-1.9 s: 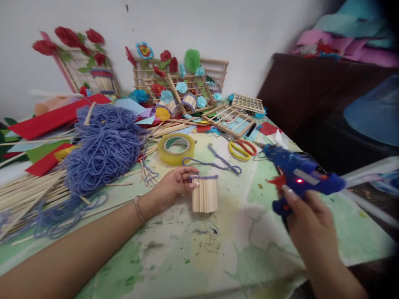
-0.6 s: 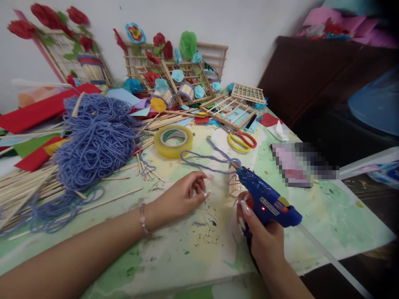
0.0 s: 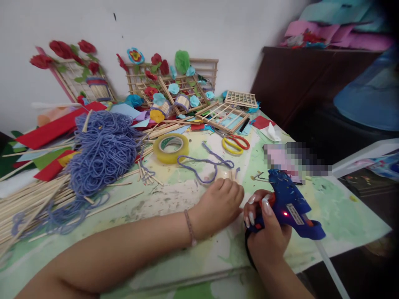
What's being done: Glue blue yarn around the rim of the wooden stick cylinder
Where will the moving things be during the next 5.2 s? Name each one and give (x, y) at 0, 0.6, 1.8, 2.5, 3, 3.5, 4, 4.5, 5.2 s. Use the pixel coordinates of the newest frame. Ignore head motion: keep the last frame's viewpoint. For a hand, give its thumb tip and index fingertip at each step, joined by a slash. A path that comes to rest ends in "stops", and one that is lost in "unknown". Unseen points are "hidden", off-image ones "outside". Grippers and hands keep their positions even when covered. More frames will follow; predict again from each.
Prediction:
wooden stick cylinder: (227, 176) (199, 180) (203, 184) (201, 179) (201, 176) (192, 182) stops
blue hot glue gun: (289, 203) (274, 201) (236, 205) (246, 196) (251, 200) (232, 196) (223, 184) (221, 187) (245, 187)
long translucent glue stick: (332, 270) (327, 267) (280, 257) (304, 235) (318, 256) (312, 256) (302, 226) (286, 204) (310, 215)
left hand: (241, 208)/(239, 192) (191, 168)/(193, 171) (211, 191)/(210, 179) (206, 183)/(203, 173) (202, 178)/(187, 165) (227, 240)/(230, 224) (222, 223)/(225, 210) (224, 225)/(223, 217) (218, 213)/(199, 215)
right hand: (263, 200)/(263, 202) (254, 202)/(254, 204) (217, 204)/(230, 210) (227, 200)/(229, 204) (230, 201)/(231, 202) (222, 214)/(215, 198) (271, 209)/(271, 203) (270, 197)/(263, 197) (239, 203)/(232, 198)

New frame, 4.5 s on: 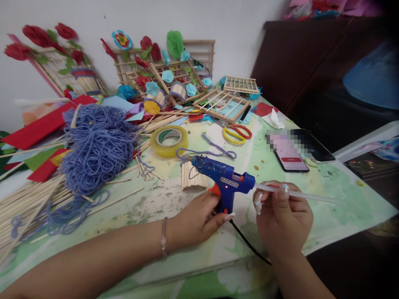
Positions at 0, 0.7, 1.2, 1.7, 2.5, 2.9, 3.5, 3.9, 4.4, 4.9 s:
wooden stick cylinder: (195, 175) (195, 175) (208, 174) (209, 177) (208, 176) (208, 177) (207, 175) stops
blue hot glue gun: (224, 179) (251, 177) (278, 175) (257, 191) (251, 187) stops
long translucent glue stick: (298, 194) (325, 205) (353, 221) (334, 250) (326, 235) (326, 234) (326, 233) (327, 233) (322, 243) (324, 240)
left hand: (230, 217)/(227, 209) (222, 206)/(203, 208) (208, 181)/(198, 177) (213, 188)/(204, 173) (211, 187)/(204, 171) (211, 187)/(204, 171) (210, 185)/(203, 170) stops
right hand: (280, 187)/(271, 188) (244, 194)/(236, 189) (269, 188)/(260, 182) (242, 201)/(241, 194) (240, 197)/(242, 191) (240, 196)/(240, 192) (240, 196)/(241, 192) (240, 197)/(241, 195) (240, 199)/(238, 192) (239, 198)/(241, 195)

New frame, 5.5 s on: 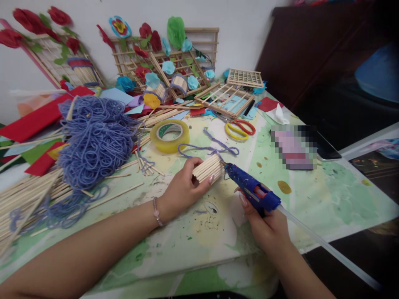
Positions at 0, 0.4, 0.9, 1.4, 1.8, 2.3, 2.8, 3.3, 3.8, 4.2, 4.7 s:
blue hot glue gun: (252, 188) (251, 186) (251, 188) (252, 189) (252, 188) (252, 190) (251, 188) (252, 189) (252, 188) (252, 188) (271, 183)
long translucent glue stick: (328, 248) (329, 244) (325, 251) (326, 248) (328, 247) (327, 248) (326, 247) (326, 248) (329, 246) (329, 243) (359, 225)
left hand: (210, 179)/(203, 164) (210, 178)/(203, 164) (210, 178)/(203, 164) (209, 178)/(202, 164) (209, 177)/(202, 164) (209, 174)/(201, 163) (209, 174)/(201, 163) (210, 177)/(202, 164) (210, 176)/(202, 164) (209, 174)/(201, 163) (198, 155)/(194, 156)
right hand: (243, 198)/(242, 191) (242, 197)/(244, 199) (242, 198)/(241, 192) (243, 198)/(242, 193) (242, 198)/(242, 195) (243, 199)/(242, 195) (242, 199)/(242, 196) (243, 197)/(242, 193) (243, 199)/(245, 199) (243, 199)/(244, 197) (254, 192)/(250, 188)

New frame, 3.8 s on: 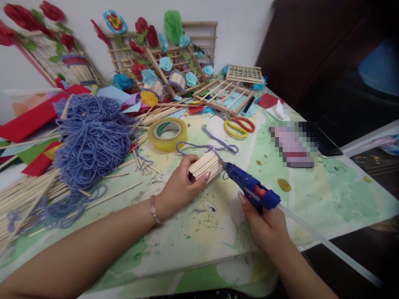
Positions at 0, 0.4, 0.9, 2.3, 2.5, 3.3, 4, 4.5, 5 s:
wooden stick cylinder: (205, 167) (205, 166) (203, 164) (214, 106) (215, 106) (214, 104) (213, 103) (210, 102) (214, 97)
blue hot glue gun: (251, 187) (251, 186) (270, 182) hidden (269, 126) (270, 128) (270, 128) (264, 130) (270, 129)
strand of blue yarn: (208, 146) (208, 146) (208, 146) (217, 139) stops
long translucent glue stick: (329, 245) (330, 243) (361, 225) hidden (333, 155) (334, 158) (339, 158) (333, 160) (337, 174)
left hand: (208, 174)/(200, 162) (207, 173)/(200, 162) (196, 153)/(191, 155) (214, 83)/(214, 82) (216, 81)/(216, 81) (215, 77)/(216, 81) (212, 75)/(208, 78) (210, 74)/(207, 76) (209, 78)/(206, 80)
right hand: (242, 198)/(244, 197) (242, 198)/(243, 196) (253, 191)/(249, 187) unknown

